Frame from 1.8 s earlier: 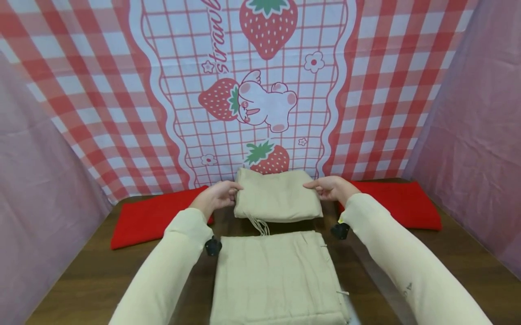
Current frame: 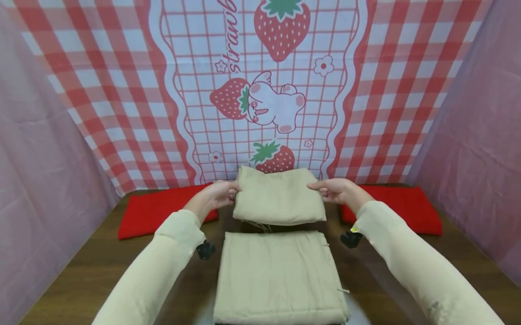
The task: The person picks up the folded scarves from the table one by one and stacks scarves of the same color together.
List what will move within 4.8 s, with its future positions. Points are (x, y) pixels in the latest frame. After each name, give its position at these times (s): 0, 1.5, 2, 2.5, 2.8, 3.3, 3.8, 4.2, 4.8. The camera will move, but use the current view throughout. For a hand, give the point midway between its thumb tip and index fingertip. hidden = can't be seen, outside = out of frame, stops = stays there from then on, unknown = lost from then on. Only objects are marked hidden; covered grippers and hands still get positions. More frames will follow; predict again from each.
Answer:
folded beige fringed scarf: (278, 197) (277, 203) (278, 206) (278, 210) (279, 213) (280, 221) (279, 224) (278, 226) (277, 231)
left hand: (246, 188) (246, 193) (245, 195) (245, 199) (246, 204) (245, 209) (243, 213) (242, 215) (240, 218)
right hand: (314, 185) (314, 189) (315, 191) (315, 196) (317, 199) (319, 205) (319, 206) (319, 208) (320, 214)

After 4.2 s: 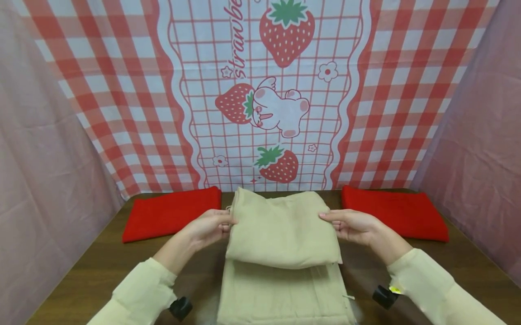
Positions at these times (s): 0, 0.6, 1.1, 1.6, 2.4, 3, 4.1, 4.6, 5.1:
folded beige fringed scarf: (282, 230) (282, 235) (281, 240) (281, 248) (280, 255) (281, 263) (281, 274) stops
left hand: (246, 218) (244, 221) (243, 228) (243, 236) (238, 244) (238, 254) (241, 267) (242, 272) (239, 271)
right hand: (324, 213) (325, 218) (325, 224) (326, 231) (328, 238) (330, 247) (330, 261) (329, 266) (330, 266)

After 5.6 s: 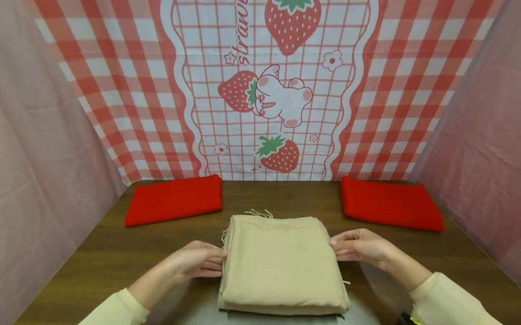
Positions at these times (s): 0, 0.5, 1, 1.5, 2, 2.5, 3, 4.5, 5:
folded beige fringed scarf: (280, 262) (280, 262) (280, 262) (280, 262) (280, 262) (280, 262) (285, 263) (313, 264) (326, 262)
folded beige fringed scarf: (282, 311) (282, 311) (282, 311) (282, 311) (282, 311) (282, 311) (289, 316) (310, 313) (322, 311)
left hand: (233, 254) (226, 245) (209, 221) (196, 198) (187, 199) stops
right hand: (332, 243) (332, 231) (314, 232) (297, 243) (282, 256) (276, 266) (279, 272) (312, 274) (325, 273)

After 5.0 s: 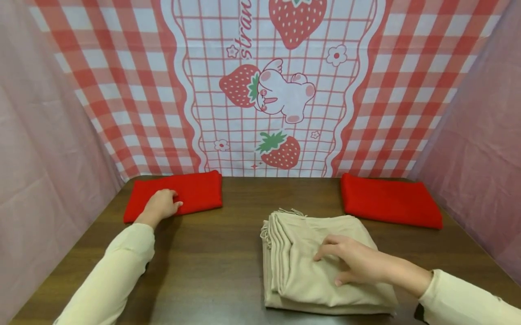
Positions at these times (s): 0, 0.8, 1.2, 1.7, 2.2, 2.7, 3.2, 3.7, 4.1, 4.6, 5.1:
folded beige fringed scarf: (329, 260) (350, 260) (361, 261) (365, 263) stops
folded beige fringed scarf: (327, 310) (347, 306) (359, 309) (366, 312) (374, 322) stops
folded red scarf: (175, 196) (175, 196) (175, 196) (175, 196) (176, 195) (180, 198) (187, 199) (202, 200) (215, 200) stops
left hand: (185, 198) (185, 198) (185, 198) (186, 199) (187, 199) (192, 203) (199, 205) (213, 206) (224, 206) (218, 204) (190, 200)
right hand: (328, 271) (348, 269) (360, 270) (360, 269) (344, 251) (317, 226) (301, 212) (287, 202) (283, 195) (283, 191) (268, 176)

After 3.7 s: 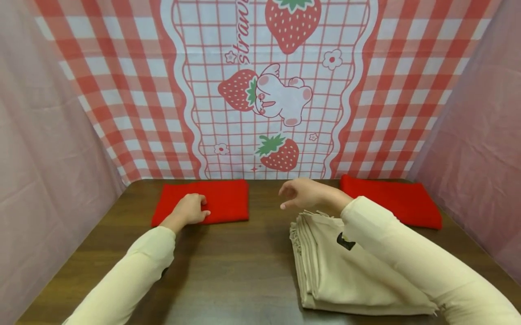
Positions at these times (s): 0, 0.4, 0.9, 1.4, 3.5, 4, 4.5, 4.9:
folded red scarf: (203, 202) (215, 202) (219, 203) (217, 203) (217, 204) (215, 202) (215, 206) (218, 206)
left hand: (213, 208) (224, 208) (219, 206) (191, 203) unknown
right hand: (286, 203) (282, 196) (282, 193) (267, 178) (260, 196) (259, 192) (263, 196) (267, 195)

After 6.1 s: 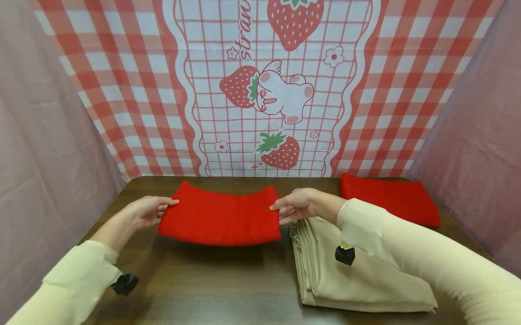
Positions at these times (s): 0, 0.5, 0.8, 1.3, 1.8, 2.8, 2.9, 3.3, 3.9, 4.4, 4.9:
folded red scarf: (221, 217) (224, 222) (225, 226) (225, 233) (227, 243) (225, 255) stops
left hand: (185, 202) (185, 207) (185, 209) (183, 213) (183, 221) (183, 236) (184, 237) (186, 239) (179, 243) (189, 235) (210, 238)
right hand: (278, 207) (281, 212) (283, 216) (284, 225) (293, 231) (281, 246) (281, 247) (283, 250) (286, 248) (290, 242) (311, 213)

